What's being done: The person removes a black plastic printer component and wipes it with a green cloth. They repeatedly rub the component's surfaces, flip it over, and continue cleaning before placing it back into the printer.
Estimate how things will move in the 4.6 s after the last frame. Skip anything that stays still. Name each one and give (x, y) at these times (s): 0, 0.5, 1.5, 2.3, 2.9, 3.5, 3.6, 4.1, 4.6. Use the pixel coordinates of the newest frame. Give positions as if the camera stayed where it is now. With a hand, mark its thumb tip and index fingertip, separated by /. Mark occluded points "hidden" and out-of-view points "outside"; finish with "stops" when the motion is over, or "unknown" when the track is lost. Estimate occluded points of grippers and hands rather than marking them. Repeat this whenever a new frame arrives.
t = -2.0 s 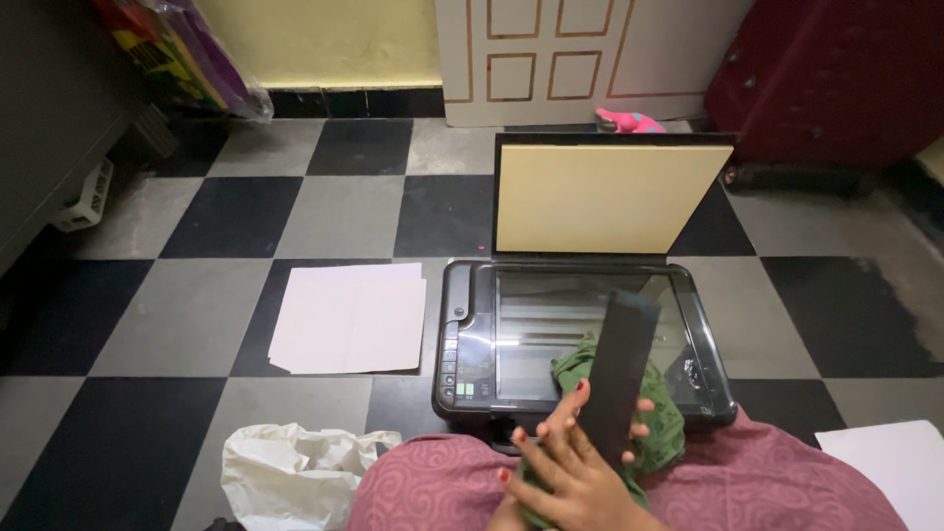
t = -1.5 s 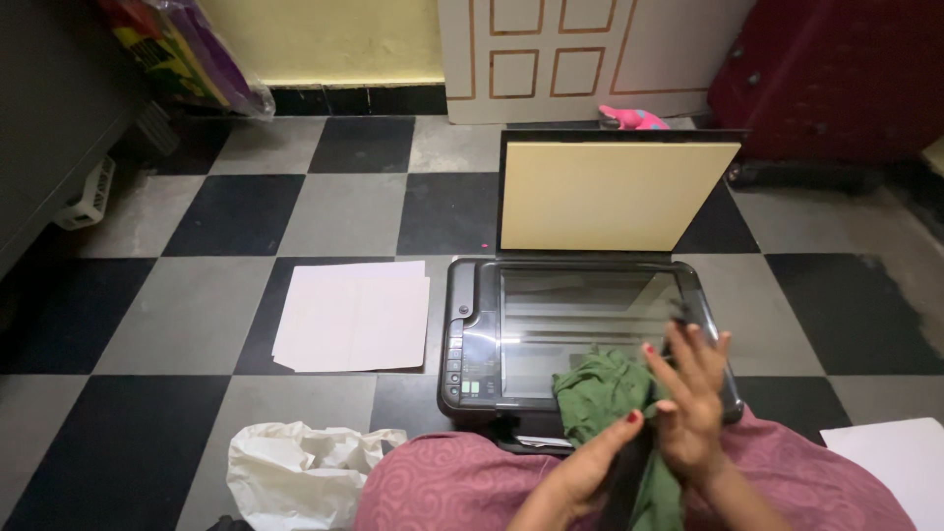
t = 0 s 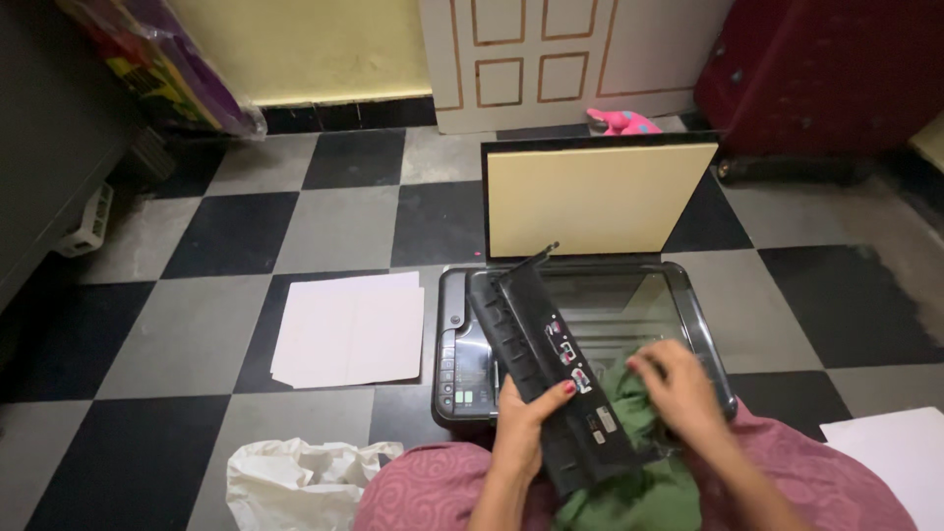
black plastic printer panel: (553, 376) (549, 380) (582, 430) (580, 430) (586, 415) (603, 442) (609, 445) stops
green cloth: (642, 457) (657, 440) (619, 480) (619, 491) (639, 439) (631, 467) (638, 469) stops
left hand: (570, 387)/(553, 362) (556, 388)/(560, 350) (564, 392)/(608, 402) (542, 388)/(591, 398) (551, 378)/(610, 403) (611, 414)/(634, 399) (614, 420)/(637, 399) (623, 427)/(641, 435) (620, 431)/(642, 418)
right hand: (633, 363)/(641, 358) (694, 350)/(687, 326) (609, 412)/(597, 368) (576, 433)/(571, 383) (662, 372)/(664, 343) (654, 356)/(665, 341) (664, 360)/(676, 323) (670, 364)/(658, 363) (668, 368)/(652, 362)

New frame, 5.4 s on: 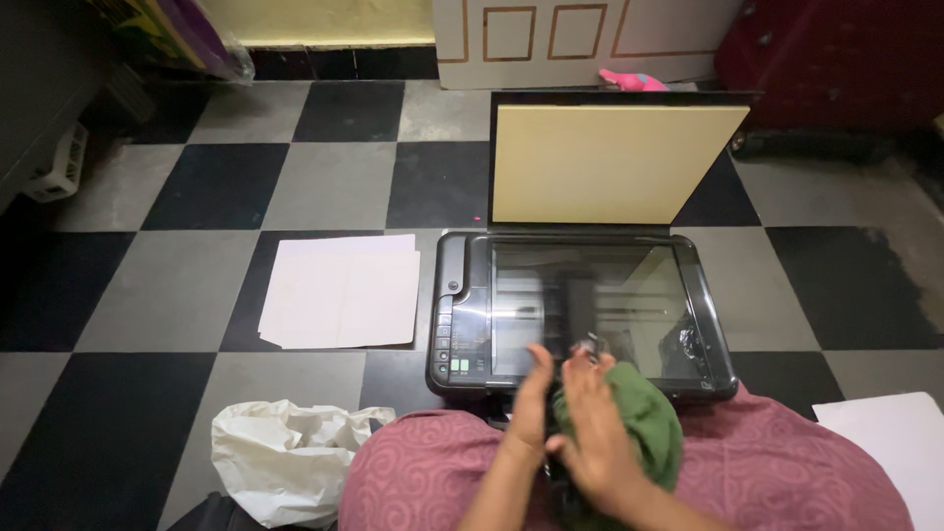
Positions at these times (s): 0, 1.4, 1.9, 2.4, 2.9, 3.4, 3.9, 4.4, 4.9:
black plastic printer panel: (569, 386) (492, 343) (559, 381) (615, 410) (604, 412) (608, 404) (611, 408) (596, 407) (511, 343)
green cloth: (634, 428) (602, 428) (619, 439) (646, 439) (649, 438) (651, 435) (649, 438) (645, 443) (624, 468)
left hand: (527, 348)/(590, 351) (426, 327)/(513, 293) (510, 350)/(587, 351) (627, 400)/(635, 379) (613, 407)/(615, 381) (601, 387)/(597, 346) (610, 393)/(608, 350) (596, 387)/(597, 344) (496, 325)/(496, 312)
right hand: (546, 439)/(573, 361) (557, 530)/(547, 429) (577, 413)/(571, 361) (647, 358)/(650, 307) (657, 331)/(653, 301) (675, 324)/(673, 314) (658, 323)/(674, 314) (660, 323)/(667, 313) (599, 387)/(592, 374)

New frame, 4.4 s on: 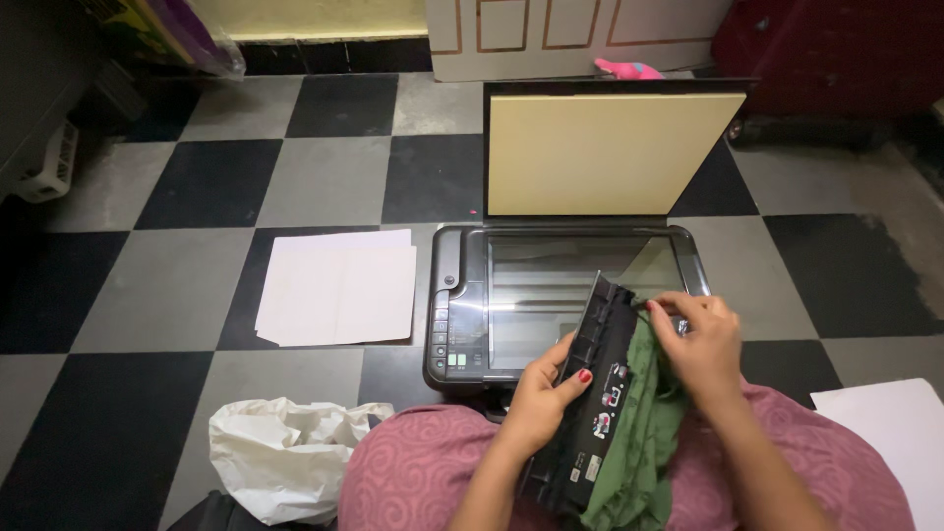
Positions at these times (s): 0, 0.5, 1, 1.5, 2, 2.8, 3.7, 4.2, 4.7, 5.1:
black plastic printer panel: (590, 395) (504, 334) (474, 314) (478, 317) (474, 317) (481, 314) (503, 334) (577, 380) (546, 347) (582, 363)
green cloth: (639, 431) (618, 455) (609, 441) (607, 444) (601, 461) (601, 455) (604, 457) (621, 429) (599, 438) (600, 457)
left hand: (590, 376)/(590, 333) (489, 316)/(488, 303) (448, 307)/(435, 289) (460, 310)/(450, 291) (457, 314)/(445, 296) (470, 316)/(464, 304) (489, 322)/(520, 302) (544, 336)/(601, 350) (493, 313)/(569, 312) (523, 328)/(602, 339)
right hand: (653, 311)/(659, 301) (593, 375)/(585, 363) (638, 346)/(643, 331) (549, 420)/(542, 378) (589, 390)/(570, 344) (605, 385)/(582, 368) (586, 384)/(584, 369) (631, 342)/(632, 327) (558, 458)/(538, 445) (563, 431)/(554, 410)

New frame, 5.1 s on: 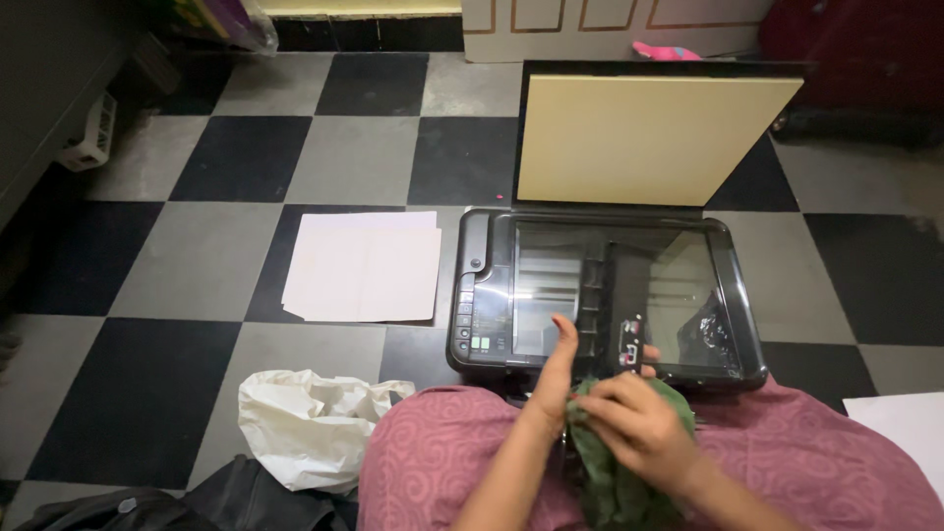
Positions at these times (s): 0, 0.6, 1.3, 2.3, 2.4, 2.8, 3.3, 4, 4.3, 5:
black plastic printer panel: (611, 354) (634, 392) (582, 337) (618, 373) (606, 362) (566, 330) (624, 379) (647, 389) (654, 378) (614, 363)
green cloth: (627, 450) (660, 430) (631, 452) (666, 441) (657, 447) (652, 465) (660, 443) (679, 428) (685, 439) (688, 402)
left hand: (552, 315)/(633, 331) (623, 347)/(664, 370) (529, 300)/(607, 297) (592, 330)/(633, 352) (576, 326)/(625, 345) (514, 294)/(591, 287) (612, 350)/(647, 359) (659, 406)/(670, 353) (635, 407)/(667, 368) (615, 359)/(633, 340)
right hand: (589, 421)/(581, 399) (663, 325)/(676, 309) (582, 466)/(565, 431) (651, 347)/(649, 318) (638, 378)/(629, 350) (604, 463)/(589, 437) (653, 356)/(664, 331) (702, 305)/(714, 301) (711, 309)/(718, 298) (755, 291)/(768, 293)

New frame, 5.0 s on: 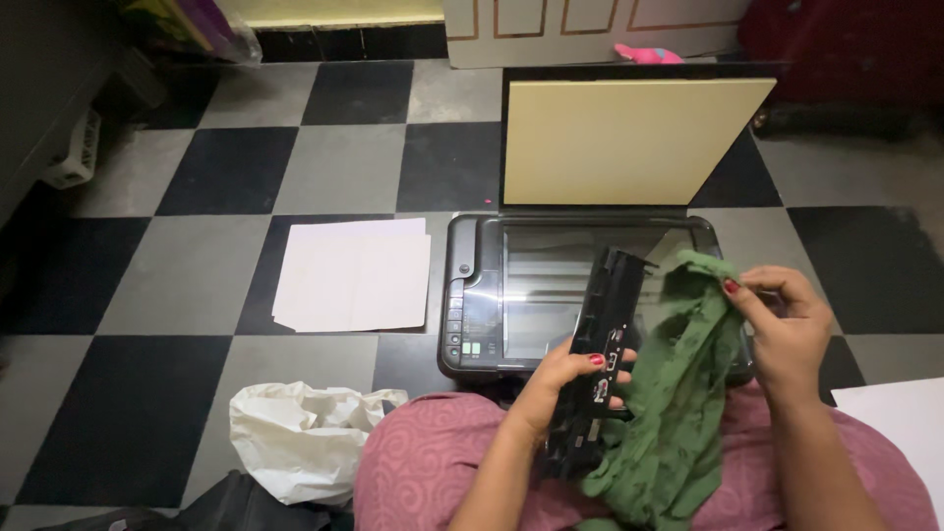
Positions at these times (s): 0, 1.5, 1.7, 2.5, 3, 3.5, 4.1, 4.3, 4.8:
black plastic printer panel: (597, 361) (608, 383) (604, 388) (608, 384) (578, 356) (597, 403) (594, 398) (596, 382) (591, 395)
green cloth: (671, 398) (663, 435) (661, 439) (659, 458) (650, 429) (649, 418) (640, 424) (643, 419) (633, 436)
left hand: (597, 358)/(616, 338) (604, 385)/(626, 367) (601, 388)/(629, 369) (597, 379)/(643, 359) (564, 350)/(611, 343) (614, 358)/(635, 354) (603, 360)/(627, 367) (584, 344)/(618, 353) (590, 357)/(614, 368)
right hand: (734, 287)/(746, 288) (650, 335)/(665, 294) (655, 326)/(664, 297) (662, 335)/(667, 299) (651, 342)/(674, 342) (675, 327)/(677, 317) (656, 331)/(659, 318) (690, 310)/(686, 300) (632, 355)/(624, 336)

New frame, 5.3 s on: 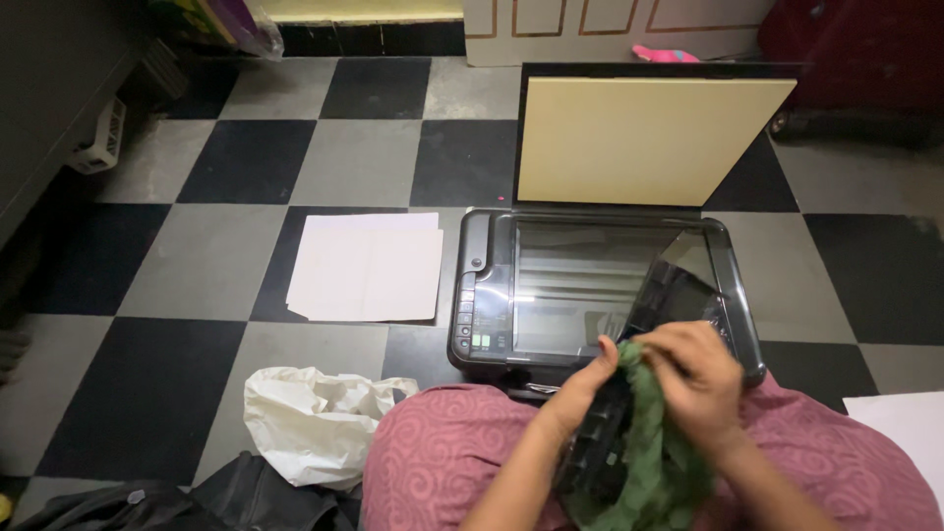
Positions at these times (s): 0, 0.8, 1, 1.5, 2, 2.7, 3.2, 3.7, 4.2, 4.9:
black plastic printer panel: (627, 383) (607, 373) (594, 345) (595, 337) (592, 348) (553, 342) (545, 349) (531, 350) (553, 340) (647, 419)
green cloth: (653, 450) (632, 462) (633, 466) (646, 466) (634, 468) (644, 480) (643, 481) (630, 484) (639, 471) (694, 443)
left hand: (601, 340)/(648, 365) (591, 329)/(631, 337) (559, 313)/(611, 319) (548, 318)/(616, 319) (559, 318)/(607, 330) (508, 313)/(574, 310) (493, 321)/(569, 314) (471, 317)/(557, 304) (509, 306)/(580, 304) (662, 421)/(667, 407)
right hand: (650, 351)/(646, 338) (625, 372)/(617, 347) (595, 421)/(580, 391) (592, 425)/(582, 386) (591, 419)/(577, 396) (549, 476)/(546, 437) (557, 505)/(541, 493) (593, 481)/(564, 478) (592, 443)/(580, 433) (704, 327)/(710, 312)

